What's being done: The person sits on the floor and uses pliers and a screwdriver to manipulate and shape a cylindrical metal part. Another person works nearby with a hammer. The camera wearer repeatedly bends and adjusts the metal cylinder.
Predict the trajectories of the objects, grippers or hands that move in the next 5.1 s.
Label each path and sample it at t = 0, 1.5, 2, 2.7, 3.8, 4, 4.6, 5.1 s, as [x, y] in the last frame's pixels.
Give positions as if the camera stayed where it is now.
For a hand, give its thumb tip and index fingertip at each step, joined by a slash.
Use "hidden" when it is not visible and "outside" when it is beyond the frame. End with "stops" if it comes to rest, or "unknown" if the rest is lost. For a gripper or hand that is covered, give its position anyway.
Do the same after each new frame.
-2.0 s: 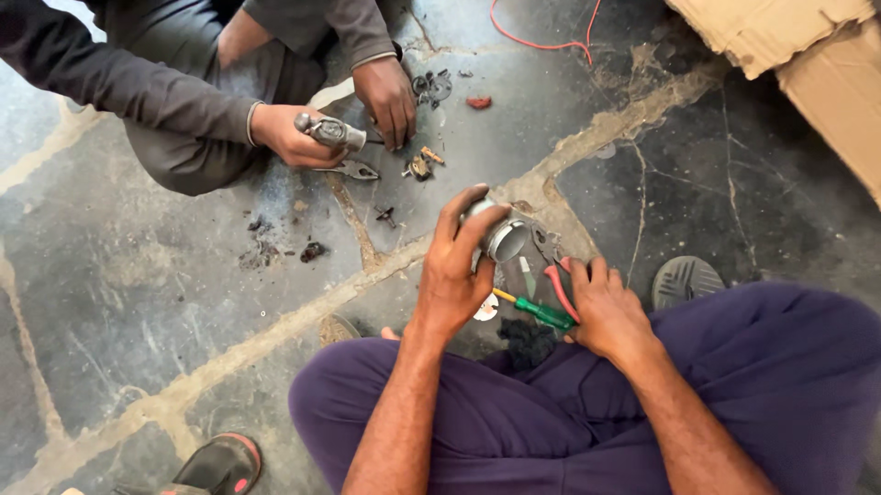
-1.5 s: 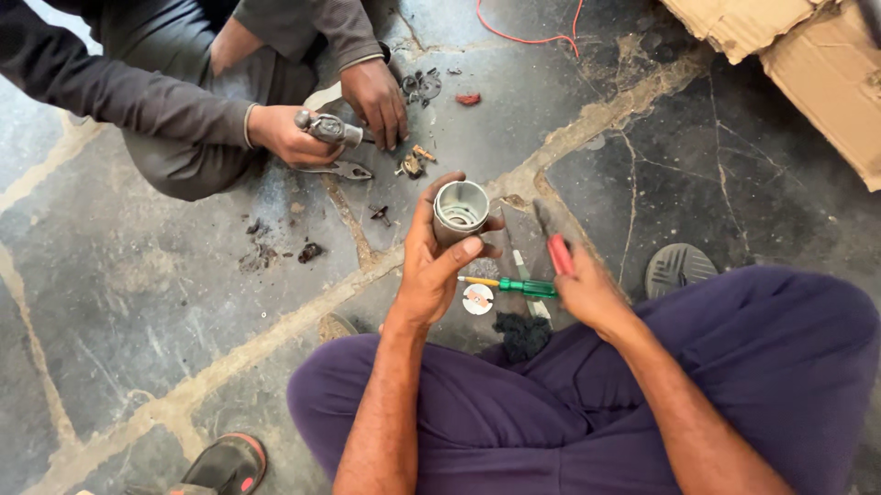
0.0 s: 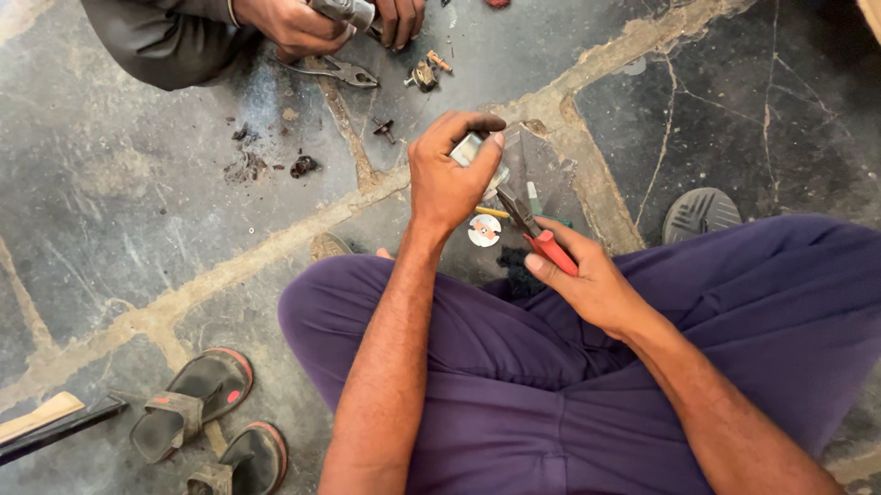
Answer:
split silver metal sleeve: [493, 176] [481, 216] [578, 179] [556, 182] [589, 114] [630, 119] [634, 121] [647, 107]
tarnished steel cylindrical housing: [468, 151] [374, 131] [411, 134] [453, 138] stops
pliers with two red handles: [537, 234] [544, 269] [610, 256] [595, 248] [570, 150] stops
left hand: [495, 137]/[495, 123] [347, 71]/[348, 79] [492, 143]/[450, 122] [556, 234]/[572, 160] [549, 161]/[528, 70] [539, 139]/[512, 64] [534, 147]/[516, 81] [530, 145]/[512, 84]
right hand: [529, 261]/[527, 223] [534, 304]/[538, 313] [578, 281]/[573, 271] [588, 278]/[558, 285] [576, 138]/[601, 95] [610, 132]/[648, 90] [604, 135]/[648, 92] [614, 127]/[664, 70]

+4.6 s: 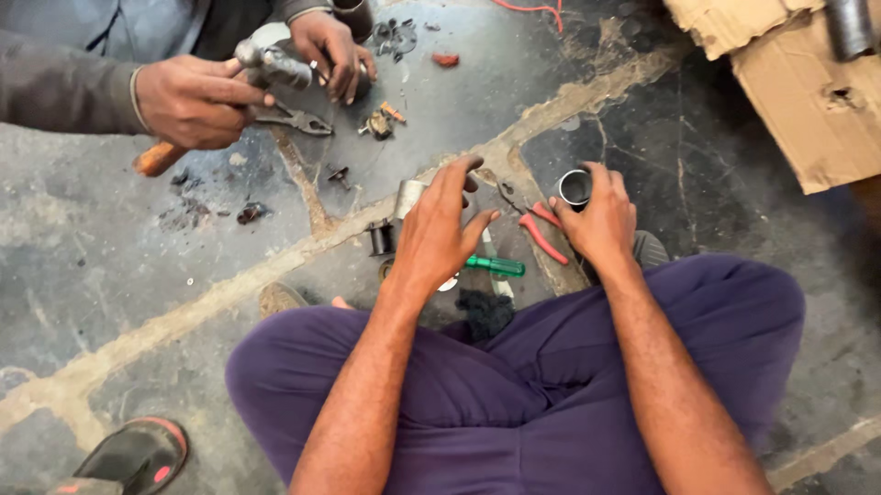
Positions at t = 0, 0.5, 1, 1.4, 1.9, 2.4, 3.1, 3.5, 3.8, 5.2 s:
split silver metal sleeve: [577, 188] [588, 178] [581, 197] [482, 229] [443, 181] [446, 171] [456, 156] [490, 183] [510, 201] [514, 209]
left hand: [495, 218]/[477, 159] [491, 215]/[473, 161] [492, 200]/[471, 166] [467, 185]/[497, 212] [416, 165]/[457, 176] [400, 162]/[443, 166] [446, 187]/[457, 164] [477, 200]/[487, 189] [496, 219]/[506, 209] [520, 223]/[496, 198]
right hand: [551, 200]/[586, 164] [560, 194]/[600, 147] [562, 198]/[583, 165] [569, 176]/[550, 167] [557, 189]/[533, 192] [552, 190]/[525, 199] [543, 199]/[518, 204] [531, 209]/[517, 193] [521, 221]/[523, 182] [518, 234]/[527, 192]

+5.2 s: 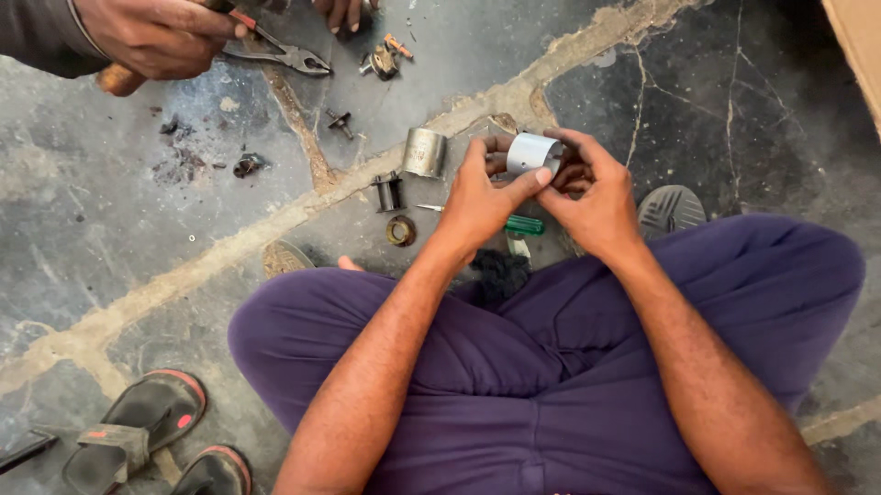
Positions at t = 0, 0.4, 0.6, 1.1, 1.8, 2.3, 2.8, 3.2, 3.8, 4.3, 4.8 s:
split silver metal sleeve: [534, 155] [541, 150] [538, 148] [528, 150] [536, 157] [528, 153] [557, 137] [535, 153] [500, 171] [507, 172] [504, 158]
pliers with two red handles: [554, 182] [554, 182] [554, 182] [554, 182] [554, 182] [554, 182] [554, 182] [559, 176] [566, 169] [565, 165] [552, 175]
left hand: [541, 172]/[514, 143] [523, 162]/[520, 128] [518, 158]/[518, 126] [503, 153]/[517, 128] [533, 161]/[531, 145] [509, 137]/[524, 143] [519, 142]/[525, 128] [553, 182]/[527, 125] [511, 190]/[483, 147] [514, 198]/[496, 156] [508, 189]/[485, 150]
right hand: [538, 184]/[551, 136] [532, 185]/[555, 122] [533, 183]/[555, 122] [535, 182]/[550, 132] [535, 184]/[554, 135] [557, 172]/[555, 159] [584, 144]/[567, 141] [577, 152]/[549, 155] [553, 187]/[568, 164] [550, 180]/[571, 136] [544, 206]/[561, 165]

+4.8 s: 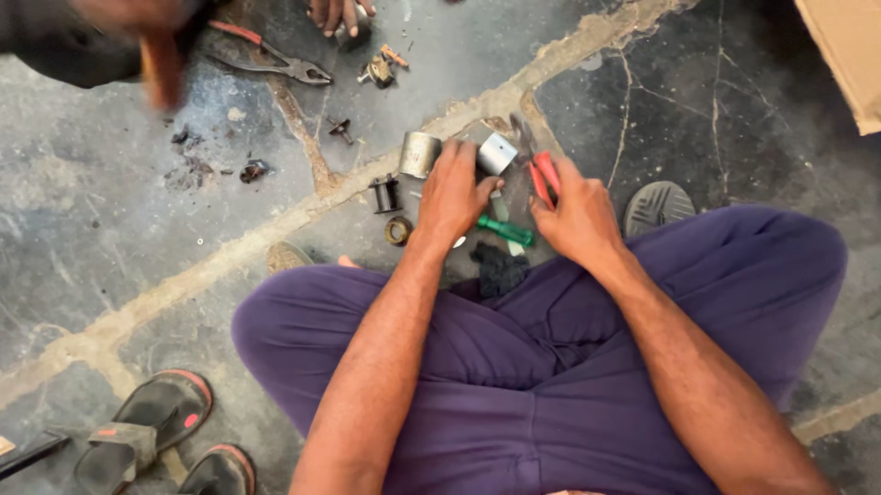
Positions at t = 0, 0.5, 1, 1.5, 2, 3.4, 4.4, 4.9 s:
split silver metal sleeve: [496, 154] [501, 155] [501, 165] [500, 158] [500, 156] [501, 148] [480, 140] [466, 143]
pliers with two red handles: [537, 162] [556, 138] [536, 164] [548, 145] [548, 140] [554, 149] [527, 185] [507, 190]
left hand: [500, 183]/[477, 147] [494, 164]/[486, 178] [487, 154]/[490, 177] [490, 178]/[473, 130] [510, 177]/[485, 131] [504, 148]/[493, 121] [472, 155]/[470, 120] [427, 107]/[458, 123]
right hand: [535, 198]/[549, 158] [537, 181]/[564, 133] [537, 206]/[548, 167] [541, 187]/[560, 140] [538, 182]/[557, 135] [544, 169]/[550, 153] [527, 185]/[510, 201] [502, 209]/[517, 185]

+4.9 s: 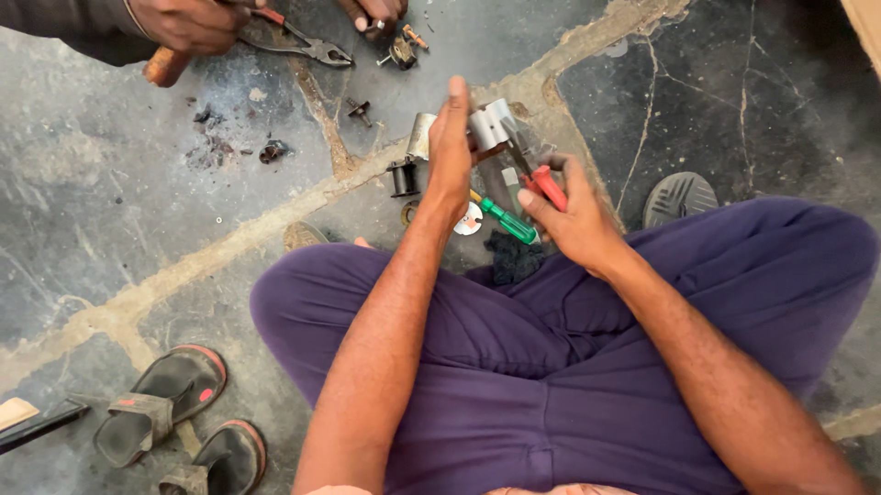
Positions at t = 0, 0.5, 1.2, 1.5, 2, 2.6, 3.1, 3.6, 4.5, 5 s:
split silver metal sleeve: [490, 125] [462, 141] [464, 129] [469, 128] [482, 139] [480, 145] [478, 145] [481, 144] [476, 146] [474, 147]
pliers with two red handles: [533, 170] [526, 182] [596, 148] stops
green-handled screwdriver: [493, 209] [493, 209] [493, 209] [507, 201] [607, 127] [611, 128] [608, 129] [567, 156] [531, 191] [556, 168]
left hand: [452, 87]/[482, 105] [384, 92]/[458, 96] [449, 107]/[445, 88] [456, 118]/[461, 93] [461, 99]/[486, 110] [476, 124]/[484, 107] [476, 119]/[483, 107] [483, 110]/[479, 105] [482, 118]/[468, 112] [470, 108]/[461, 104]
right hand: [525, 194]/[541, 170] [514, 209]/[506, 199] [511, 223]/[521, 178] [519, 228]/[518, 195] [668, 100]/[636, 114] [691, 106]/[649, 119] [684, 110]/[644, 115] [574, 182]/[590, 155] [509, 228]/[526, 198] [549, 196]/[575, 166]

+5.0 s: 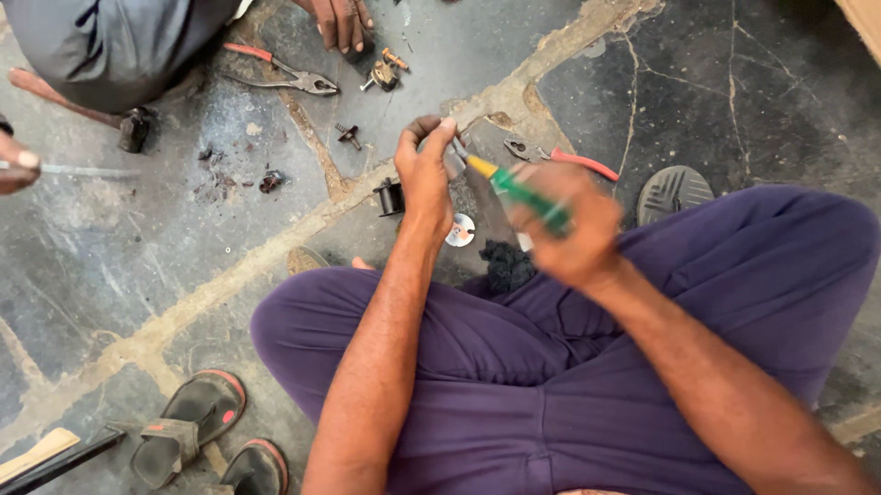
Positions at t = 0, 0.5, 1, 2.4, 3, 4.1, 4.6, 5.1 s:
split silver metal sleeve: [453, 159] [452, 140] [506, 151] [507, 133] [505, 137] [492, 167] [589, 92] [531, 139]
green-handled screwdriver: [505, 182] [528, 191] [498, 204] stops
left hand: [444, 123]/[436, 118] [443, 132]/[439, 105] [522, 157]/[491, 119] [506, 156]/[489, 103] [504, 162]/[482, 124] [474, 141]/[474, 160] [464, 147]/[464, 121] [468, 175]/[476, 149]
right hand: [515, 205]/[536, 174] [523, 168]/[547, 128] [512, 174]/[519, 123] [523, 145]/[516, 135] [535, 130]/[516, 160] [499, 197]/[492, 135] [579, 127]/[615, 82] [523, 163]/[553, 130]

